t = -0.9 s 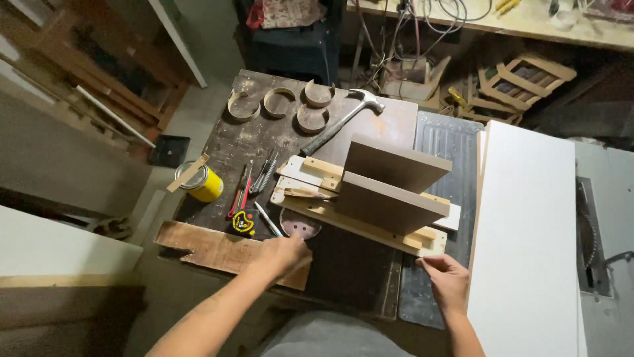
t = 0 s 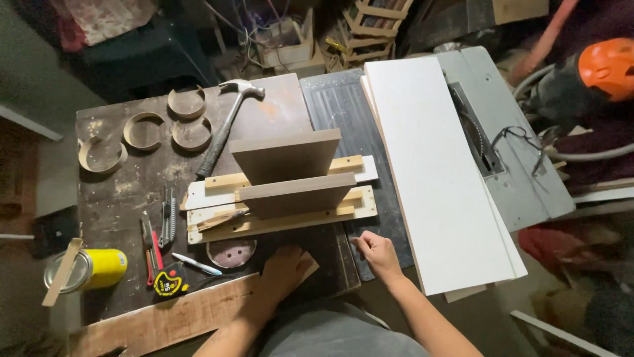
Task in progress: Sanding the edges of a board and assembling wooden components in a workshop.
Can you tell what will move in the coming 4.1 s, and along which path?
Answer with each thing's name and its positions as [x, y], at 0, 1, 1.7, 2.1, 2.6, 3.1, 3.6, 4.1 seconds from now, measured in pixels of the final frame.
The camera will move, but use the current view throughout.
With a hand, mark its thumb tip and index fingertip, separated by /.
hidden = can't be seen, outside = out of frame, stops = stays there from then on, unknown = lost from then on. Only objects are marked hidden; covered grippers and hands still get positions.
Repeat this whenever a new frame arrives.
tan sandpaper strip: [308, 266] [296, 275] stops
left hand: [309, 261]/[300, 256] [255, 276]/[253, 275] [285, 298]/[286, 282] [325, 343]/[324, 317] outside [353, 338]/[336, 350] outside [343, 323]/[340, 319]
right hand: [353, 237]/[366, 254] [343, 266]/[352, 277] [340, 330]/[344, 334] [403, 354]/outside outside [439, 352]/outside [424, 352]/outside [435, 348]/[433, 354]

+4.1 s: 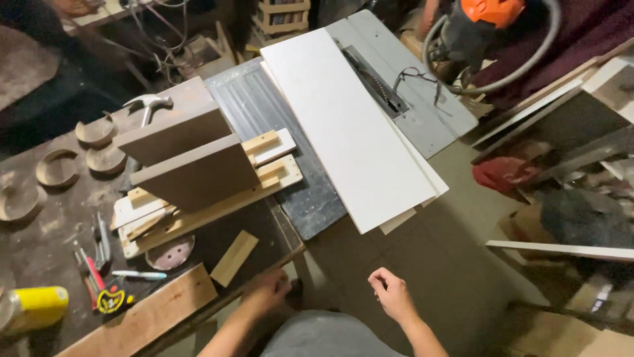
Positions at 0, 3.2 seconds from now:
left hand: [287, 287]/[284, 285] outside
right hand: [373, 280]/[373, 287] [259, 313]/[234, 334]

